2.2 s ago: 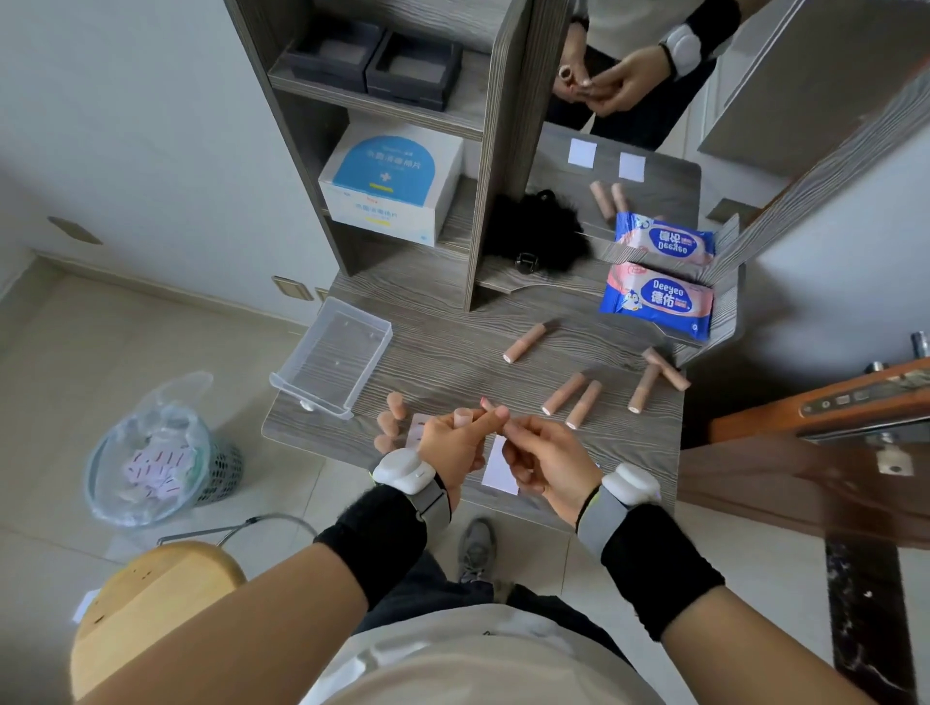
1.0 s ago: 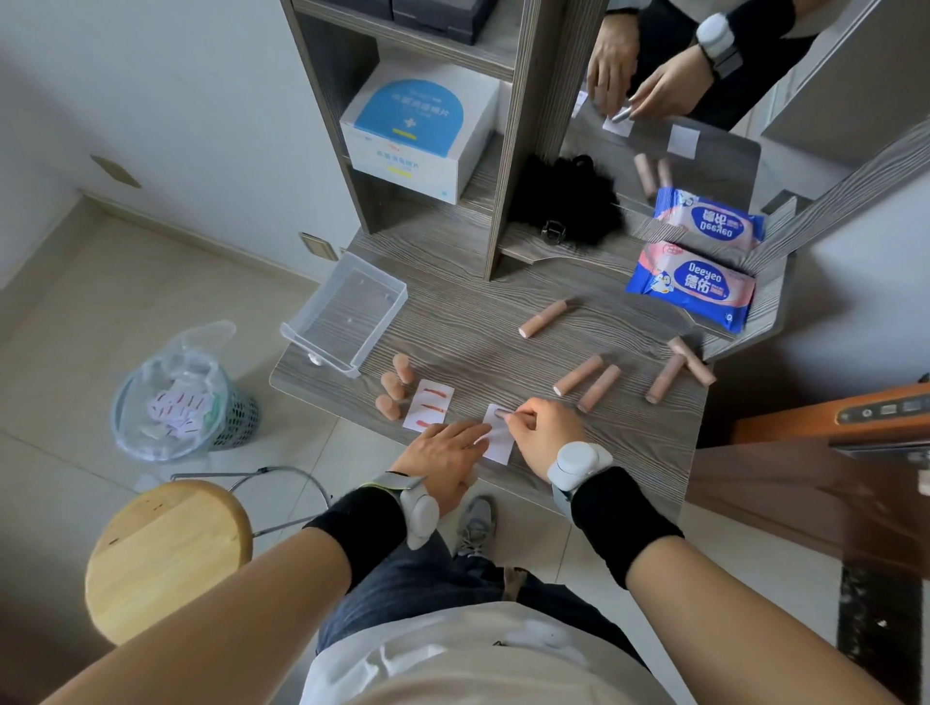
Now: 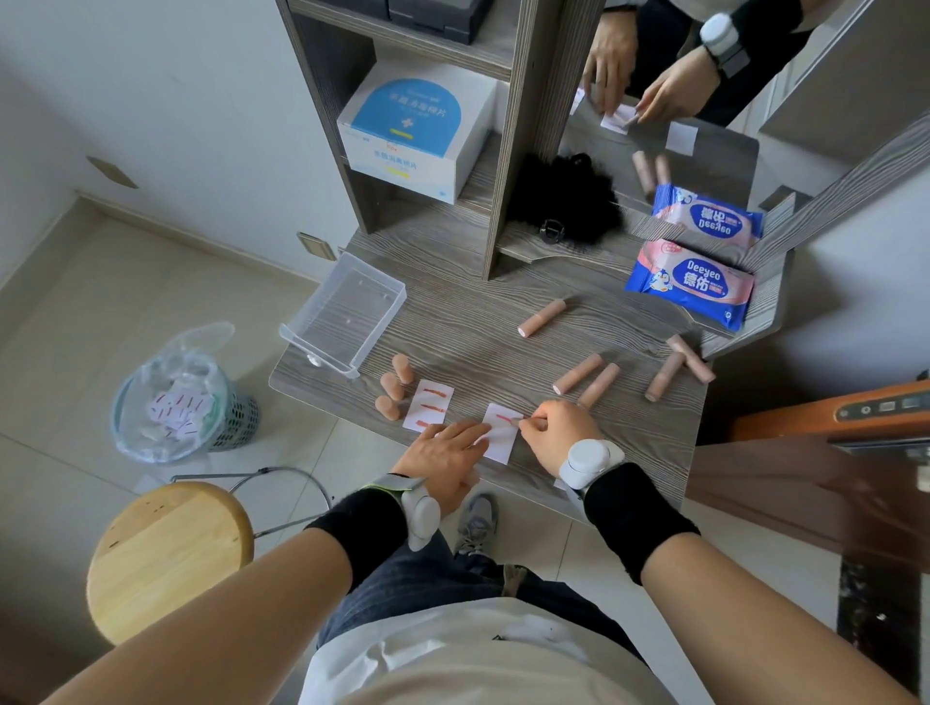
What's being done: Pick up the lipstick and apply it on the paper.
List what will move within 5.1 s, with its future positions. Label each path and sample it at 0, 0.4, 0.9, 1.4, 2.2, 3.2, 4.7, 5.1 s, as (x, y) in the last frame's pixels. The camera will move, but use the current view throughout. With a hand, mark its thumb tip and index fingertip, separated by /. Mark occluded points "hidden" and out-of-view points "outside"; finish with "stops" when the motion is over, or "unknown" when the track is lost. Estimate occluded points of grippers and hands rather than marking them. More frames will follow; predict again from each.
pink lipstick: (532, 423) (537, 414) (530, 410) (525, 401) (548, 397) (506, 395) (478, 406) hidden
pink lipstick: (542, 317) (542, 317) (542, 317) (542, 317) (542, 317) (542, 317) (559, 356) (566, 386)
left hand: (472, 470)/(487, 439) (492, 457)/(494, 430) (525, 401)/(523, 410) (522, 393)/(521, 403) (512, 416)/(520, 405) (522, 395)/(521, 395) (483, 407)/(477, 391) (564, 391)/(553, 349)
right hand: (529, 421)/(544, 437) (547, 416)/(545, 426) (537, 412)/(533, 416) (530, 408)/(527, 410) (560, 388)/(550, 401) (519, 371)/(525, 395) (555, 341)/(562, 384) (571, 374)/(599, 392)

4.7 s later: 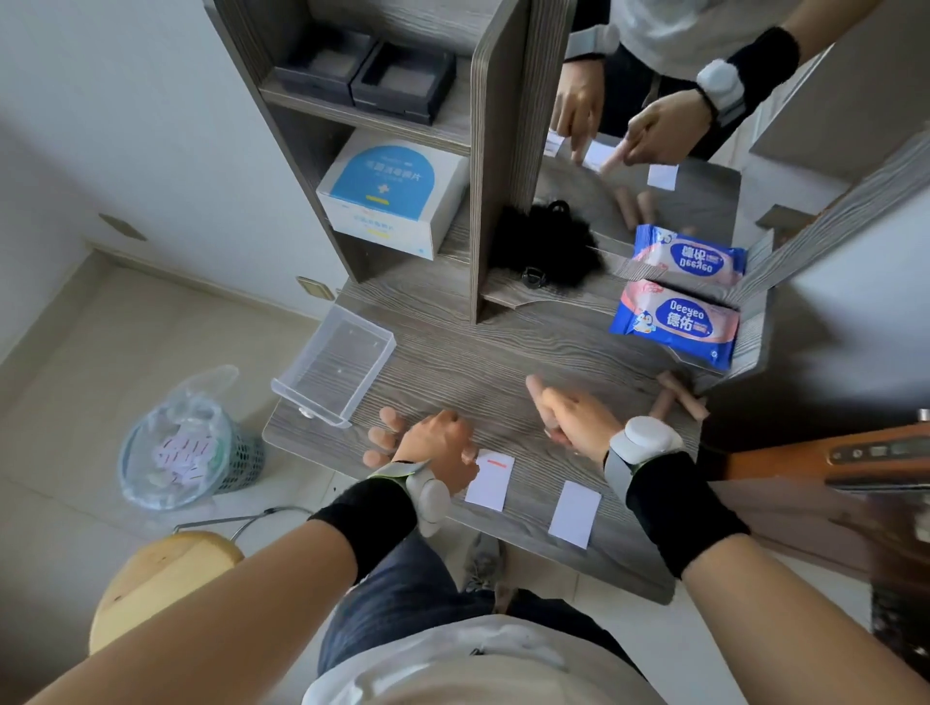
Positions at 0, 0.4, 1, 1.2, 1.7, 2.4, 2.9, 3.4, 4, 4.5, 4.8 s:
pink lipstick: (543, 403) (550, 437) (542, 482) (549, 483) (555, 446) (537, 446) (527, 451) (514, 478) (500, 481) (499, 480) (512, 484)
pink lipstick cap: hidden hidden hidden (518, 479) (506, 442) (490, 440) (482, 447) (443, 481) (457, 482) stops
left hand: (472, 454)/(466, 437) (546, 444)/(536, 399) (563, 494)/(519, 486) (562, 503)/(511, 480) (556, 446)/(547, 456) (539, 445)/(533, 453) (529, 451)/(524, 464) (471, 487)/(457, 506) stops
right hand: (539, 389)/(547, 432) (554, 425)/(582, 444) (532, 476)/(554, 504) (549, 471)/(559, 504) (551, 452)/(562, 457) (547, 447)/(535, 468) (536, 455)/(526, 475) (517, 482)/(528, 497) (502, 482)/(516, 501) (508, 477)/(519, 495) (519, 481)/(534, 498)

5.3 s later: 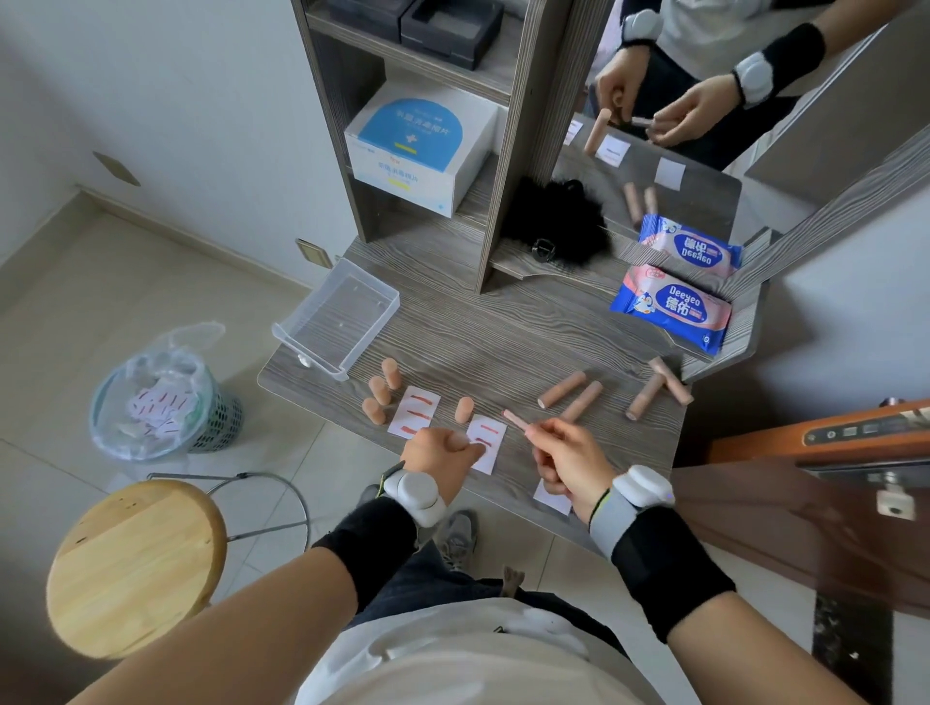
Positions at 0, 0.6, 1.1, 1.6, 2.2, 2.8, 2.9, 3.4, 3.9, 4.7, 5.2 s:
pink lipstick: (525, 426) (517, 420) (509, 409) (509, 405) (513, 427) (498, 424) (486, 422) (432, 427) (447, 425) hidden hidden
pink lipstick: (562, 388) (562, 388) (562, 388) (562, 388) (562, 388) (562, 388) (562, 388) (557, 379) (552, 370) (516, 391) (494, 422)
pink lipstick cap: (456, 440) (473, 407) (463, 399) (464, 397) (498, 432) (491, 425) (480, 421) hidden hidden hidden hidden
left hand: (481, 446)/(460, 460) (517, 406)/(503, 420) (507, 396)/(500, 408) (510, 390)/(501, 409) (514, 439)/(507, 427) (515, 426)/(505, 425) (511, 422)/(499, 425) (437, 433)/(436, 431) (444, 426)/(440, 430) (499, 407)/(475, 358) (514, 431)/(480, 420)
right hand: (527, 429)/(527, 439) (530, 415)/(508, 434) (517, 414)/(509, 414) (513, 412)/(512, 407) (532, 407)/(531, 421) (511, 405)/(509, 426) (503, 399)/(503, 431) (549, 379)/(566, 395) (544, 380)/(555, 393) (523, 385)/(544, 406) (490, 420)/(504, 449)

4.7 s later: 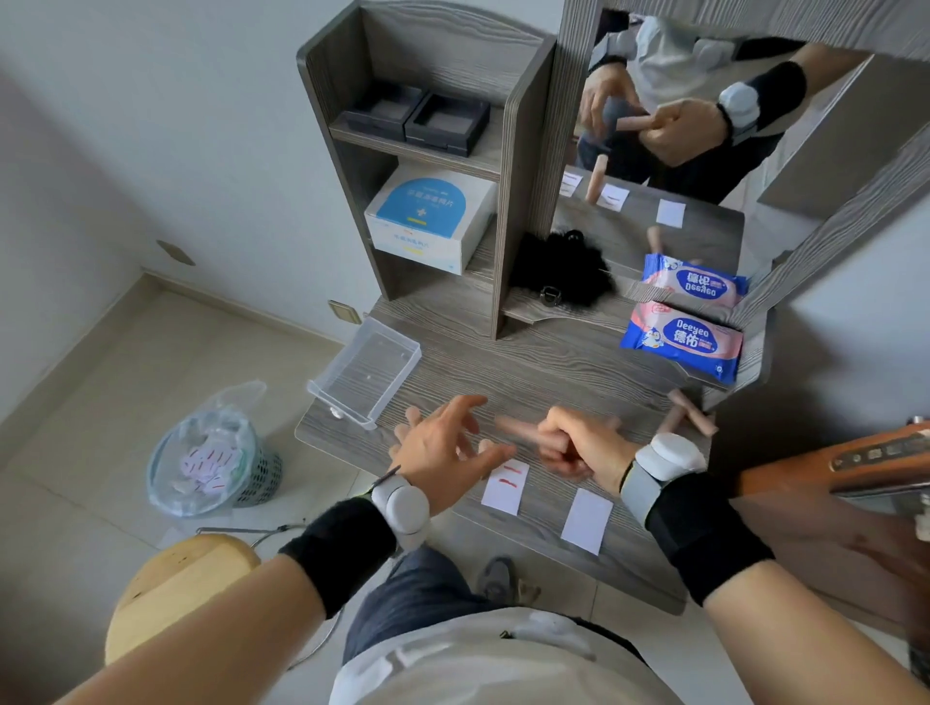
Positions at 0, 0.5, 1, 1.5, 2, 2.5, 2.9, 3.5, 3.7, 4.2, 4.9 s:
pink lipstick: (530, 432) (513, 464) (535, 439) (528, 446) (516, 447) (515, 467) (516, 500) (506, 499) (509, 501) stops
pink lipstick cap: hidden hidden (477, 441) (478, 440) (470, 444) (462, 470) (454, 492) (460, 488) stops
left hand: (514, 448)/(491, 403) (531, 471)/(499, 462) (528, 443)/(519, 459) (529, 441)/(526, 447) (521, 442)/(517, 451) (505, 471)/(499, 485) (477, 504)/(467, 516) (476, 501)/(468, 508) (474, 501)/(468, 510) (498, 505)/(481, 518) (491, 503)/(475, 505)
right hand: (537, 425)/(559, 445) (508, 461)/(524, 489) (536, 450)/(542, 446) (531, 444)/(519, 475) (521, 459)/(523, 468) (527, 471)/(530, 490) (525, 497)/(541, 518) (512, 491)/(529, 508) (521, 497)/(535, 512) (528, 498)/(543, 511) (529, 492)/(542, 503)

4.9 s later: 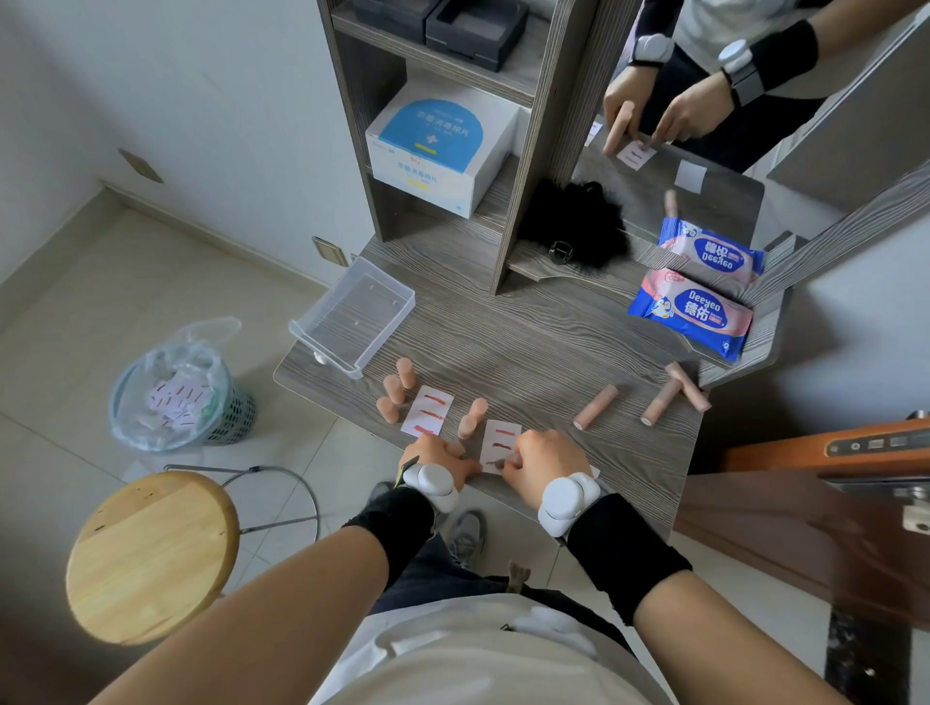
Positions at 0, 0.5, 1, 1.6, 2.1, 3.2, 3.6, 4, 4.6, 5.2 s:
pink lipstick: (504, 464) (521, 455) (551, 438) (547, 425) (540, 425) (536, 428) (510, 445) (472, 457) (455, 446) (461, 444)
pink lipstick cap: (453, 448) (452, 448) (470, 438) (497, 409) (492, 410) (515, 428) (501, 444) (461, 456) hidden hidden
left hand: (477, 462)/(460, 463) (475, 464)/(454, 465) (510, 453)/(498, 458) (540, 414)/(531, 418) (535, 415)/(528, 418) (530, 442)/(525, 439) (526, 445)/(513, 443) (495, 466)/(482, 462) (453, 454)/(448, 453) (459, 451)/(450, 448)
right hand: (519, 454)/(532, 467) (523, 455)/(542, 473) (555, 437)/(544, 452) (550, 419)/(529, 422) (548, 423)/(529, 428) (553, 416)/(553, 430) (527, 434)/(532, 452) (498, 443)/(489, 468) (503, 474)/(507, 498) (506, 468)/(511, 493)

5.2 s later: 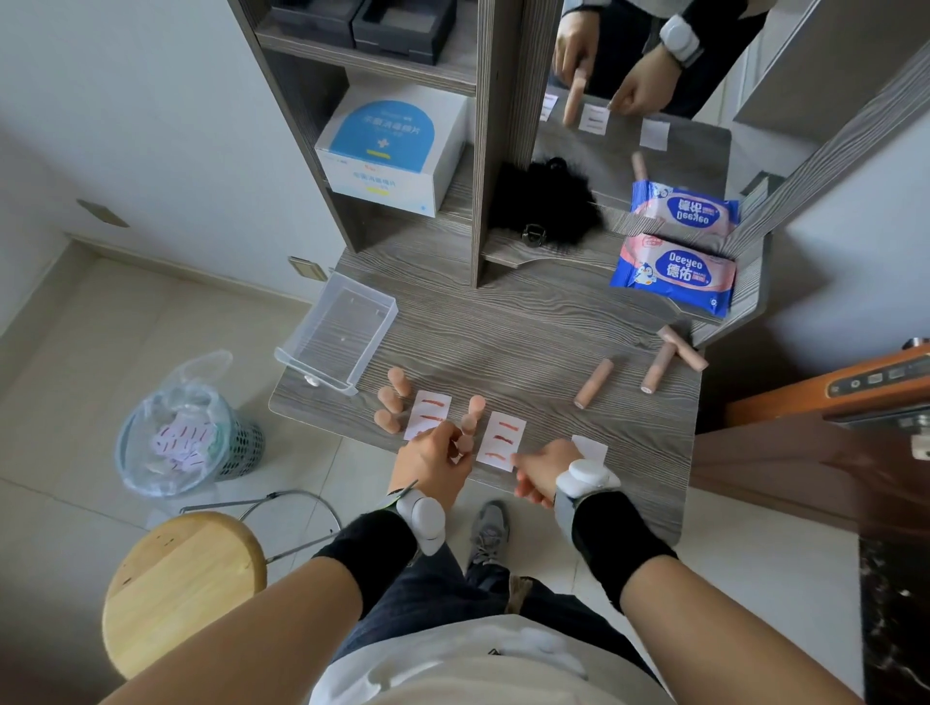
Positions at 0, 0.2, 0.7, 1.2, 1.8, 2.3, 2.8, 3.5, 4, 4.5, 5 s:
pink lipstick: (594, 382) (594, 382) (579, 393) (549, 466) (561, 469) (618, 441) (618, 451) (609, 454) (617, 452) (601, 444) (618, 450)
pink lipstick cap: hidden hidden hidden hidden (529, 453) (563, 434) (561, 447) (566, 456) (550, 458) stops
left hand: (465, 450)/(455, 449) (470, 455)/(452, 443) (498, 433)/(474, 437) (556, 469)/(553, 457) (560, 491)/(509, 462) (615, 440)/(615, 441) (619, 447)/(608, 456) (610, 450)/(600, 472) (566, 463)/(552, 474) (559, 466)/(543, 475) (561, 464)/(544, 476)
right hand: (514, 459)/(523, 483) (573, 389)/(581, 415) (571, 394)/(575, 432) (527, 464)/(558, 502) (560, 464)/(567, 493) (607, 452)/(609, 466) (616, 461)/(609, 479) (612, 461)/(613, 469) (616, 448)/(637, 472) (597, 438)/(610, 454) (614, 443)/(635, 461)

